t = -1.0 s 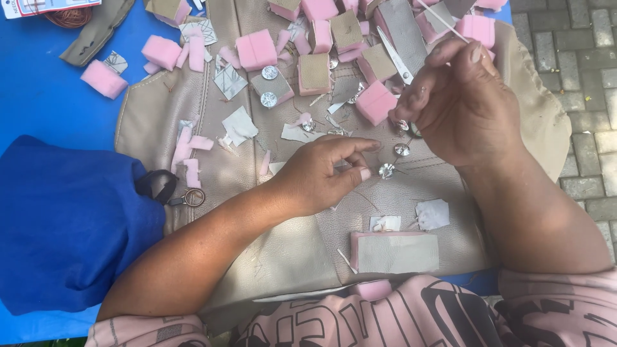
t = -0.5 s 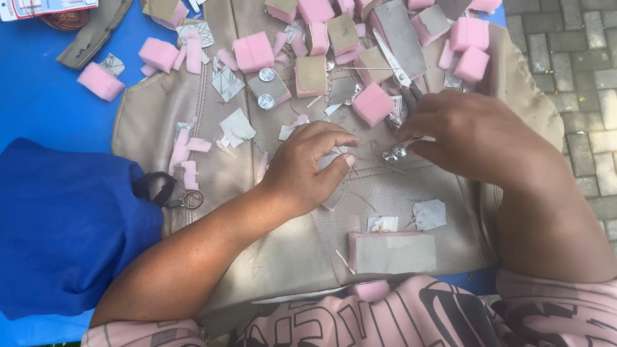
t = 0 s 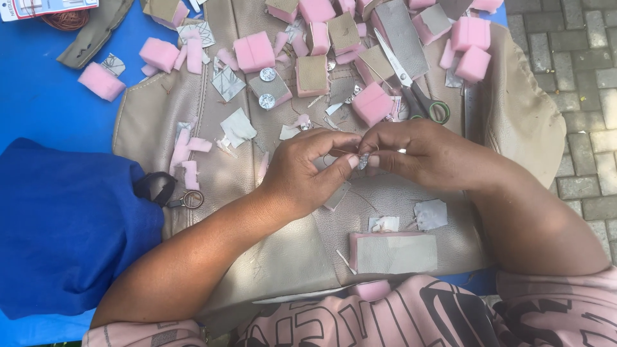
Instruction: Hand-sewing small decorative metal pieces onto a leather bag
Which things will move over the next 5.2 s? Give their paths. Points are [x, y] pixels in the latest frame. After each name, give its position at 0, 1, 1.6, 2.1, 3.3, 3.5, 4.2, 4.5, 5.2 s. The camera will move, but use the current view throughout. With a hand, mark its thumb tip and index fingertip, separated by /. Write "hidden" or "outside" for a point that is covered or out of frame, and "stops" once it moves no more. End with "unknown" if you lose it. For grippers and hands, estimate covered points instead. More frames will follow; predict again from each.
shiny silver decorative button: [362, 161] [345, 161] [350, 179] [352, 177] [349, 184] [347, 183] [346, 186] [349, 186] hidden
pink foam block with gray leather facing: [335, 196] [334, 195] [339, 201] [345, 205] [344, 210] [343, 210] [341, 213] [343, 212] [338, 218]
left hand: [350, 154]/[359, 140] [339, 161]/[350, 154] [341, 171]/[346, 173] [354, 181]/[349, 167] [349, 188]/[347, 180] [349, 188]/[347, 180] [350, 191]/[348, 184] [350, 191]/[349, 183] [349, 183]/[344, 188]
right hand: [371, 156]/[360, 159] [357, 172]/[339, 148] [375, 149]/[372, 146] [372, 145]/[369, 142] [370, 194]/[365, 190] [370, 185]/[368, 183] [366, 169]/[357, 160] [368, 176]/[362, 175] [369, 168]/[365, 162]

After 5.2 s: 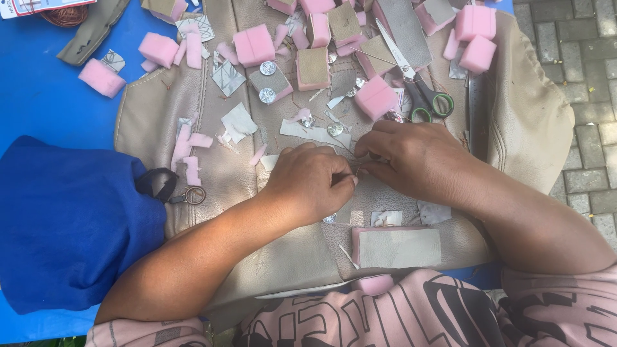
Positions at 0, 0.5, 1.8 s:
pink foam block with gray leather facing: [339, 212] [335, 215] [327, 231]
left hand: [349, 177]/[345, 182] [344, 178]/[337, 187] [327, 194]/[323, 196]
right hand: [370, 162]/[366, 156] [354, 191]/[357, 188] [339, 201]/[344, 201]

